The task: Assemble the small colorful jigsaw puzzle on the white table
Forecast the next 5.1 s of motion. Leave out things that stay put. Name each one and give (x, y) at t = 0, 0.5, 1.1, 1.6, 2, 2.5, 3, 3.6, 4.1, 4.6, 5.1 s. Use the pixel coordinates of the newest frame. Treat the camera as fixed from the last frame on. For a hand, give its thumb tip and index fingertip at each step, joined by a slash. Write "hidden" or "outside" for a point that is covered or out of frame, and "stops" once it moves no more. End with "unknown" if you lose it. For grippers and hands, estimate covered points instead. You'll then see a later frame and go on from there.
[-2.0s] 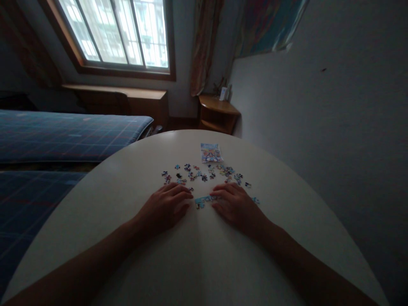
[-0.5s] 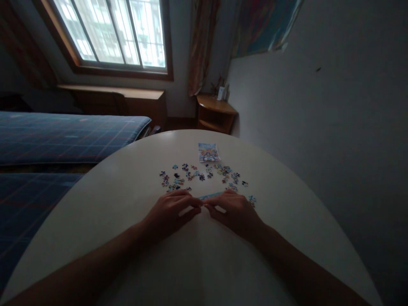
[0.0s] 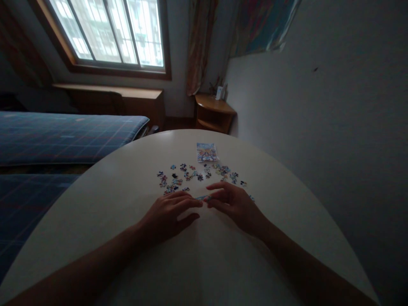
blue puzzle piece with dark spot: (207, 200) (222, 197) (221, 199) stops
left hand: (198, 216)/(202, 208) (196, 223)/(204, 211) (194, 223)/(204, 211) (194, 223)/(204, 212) (194, 223)/(203, 212) (193, 216)/(201, 210) (189, 205)/(194, 202) (179, 195)/(183, 194) (180, 196)/(186, 193) (183, 198)/(190, 197) (175, 191)/(180, 185)
right hand: (208, 203)/(204, 193) (225, 197)/(221, 199) (223, 197)/(220, 198) (227, 195)/(225, 195) (223, 200)/(219, 201) (245, 206)/(245, 203) (235, 198)/(237, 194) (232, 188)/(227, 184) (232, 188)/(226, 183) (221, 203)/(213, 192) (222, 204)/(213, 193)

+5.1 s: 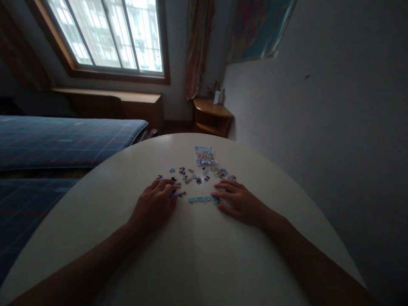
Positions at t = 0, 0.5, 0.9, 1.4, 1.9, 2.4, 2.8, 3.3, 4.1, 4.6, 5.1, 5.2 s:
blue and white puzzle piece: hidden hidden hidden hidden (170, 188) (181, 190) (197, 209) (200, 206) (211, 202) (210, 204) stops
left hand: (174, 194)/(179, 188) (158, 191)/(163, 190) (166, 194)/(168, 194) (171, 195)/(176, 186) (169, 189)/(173, 186) (181, 192)/(182, 186) (197, 210)/(192, 203) (195, 208)/(193, 201) (193, 220)/(203, 208) (193, 225)/(202, 213) (190, 219)/(200, 209) (191, 219)/(200, 210)
right hand: (220, 207)/(211, 196) (220, 206)/(211, 195) (219, 205)/(211, 195) (219, 204)/(211, 195) (220, 205)/(212, 195) (220, 205)/(213, 191) (206, 214)/(202, 205) (204, 209)/(199, 204) (214, 205)/(210, 200) (214, 207)/(211, 202) (211, 208)/(209, 202) (210, 208)/(207, 202)

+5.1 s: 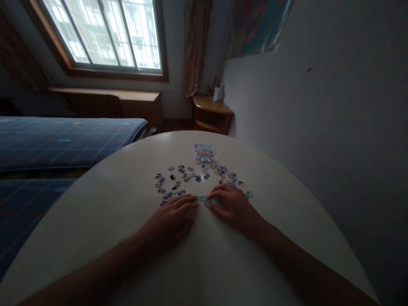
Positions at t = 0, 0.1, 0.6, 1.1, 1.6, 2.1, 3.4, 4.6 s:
left hand: (189, 218)/(199, 207) (190, 218)/(200, 208) (190, 219)/(200, 209) (191, 221)/(204, 211) (192, 223)/(207, 213) (192, 226)/(204, 213) stops
right hand: (211, 206)/(208, 200) (209, 207)/(207, 201) (210, 206)/(205, 200) (210, 202)/(205, 199) (209, 203)/(204, 199) (219, 203)/(217, 200) (219, 204)/(217, 206) (225, 189)/(226, 172)

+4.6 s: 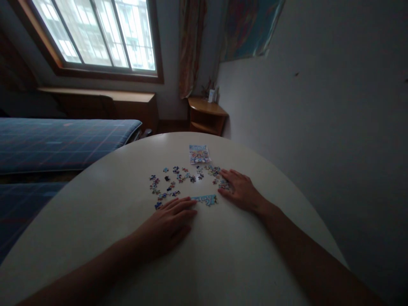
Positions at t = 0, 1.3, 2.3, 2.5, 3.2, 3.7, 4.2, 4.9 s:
pale blue puzzle piece: (187, 175) (187, 175) (187, 175) (187, 175) (184, 177) (186, 178) (195, 187) (202, 203)
right hand: (219, 189)/(219, 172) (226, 184)/(224, 184) (201, 179)/(200, 179) (190, 176)/(190, 173) (188, 179)/(188, 177) (187, 181)/(189, 177) (198, 191)/(193, 188) (203, 202)/(202, 199)

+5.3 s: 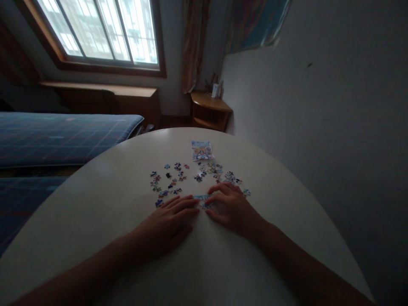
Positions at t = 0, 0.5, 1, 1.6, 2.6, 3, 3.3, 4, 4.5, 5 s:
left hand: (187, 225)/(201, 214) (187, 225)/(201, 214) (187, 225)/(203, 213) (188, 225)/(202, 211) (188, 224)/(202, 211) (189, 232)/(205, 209) (191, 236)/(205, 210) (189, 234)/(204, 211) (189, 233)/(203, 212) (188, 229)/(201, 210)
right hand: (208, 211)/(206, 206) (208, 211)/(206, 208) (208, 214)/(204, 207) (209, 200)/(211, 199) (209, 204)/(207, 200) (213, 205)/(208, 197) (214, 208)/(206, 203) (234, 196)/(231, 186) (251, 194)/(246, 189) (251, 186)/(250, 188)

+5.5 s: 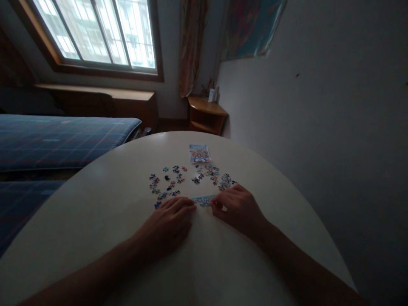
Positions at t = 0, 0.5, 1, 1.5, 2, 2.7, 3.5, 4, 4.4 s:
light blue puzzle piece: (213, 204) (196, 215) (197, 211) (198, 210) (198, 204) stops
left hand: (186, 221)/(198, 211) (191, 214)/(196, 213) (194, 215)/(192, 218) (194, 216)/(195, 217) (188, 215)/(195, 206) (187, 215)/(194, 209) (187, 215)/(194, 210) (187, 215)/(194, 209) (184, 212)/(191, 207)
right hand: (215, 200)/(216, 206) (204, 219)/(202, 221) (201, 213)/(201, 213) (202, 212)/(196, 206) (203, 206)/(200, 201) (202, 206)/(198, 202) (204, 206)/(199, 201) (204, 212)/(197, 209) (205, 213)/(197, 209)

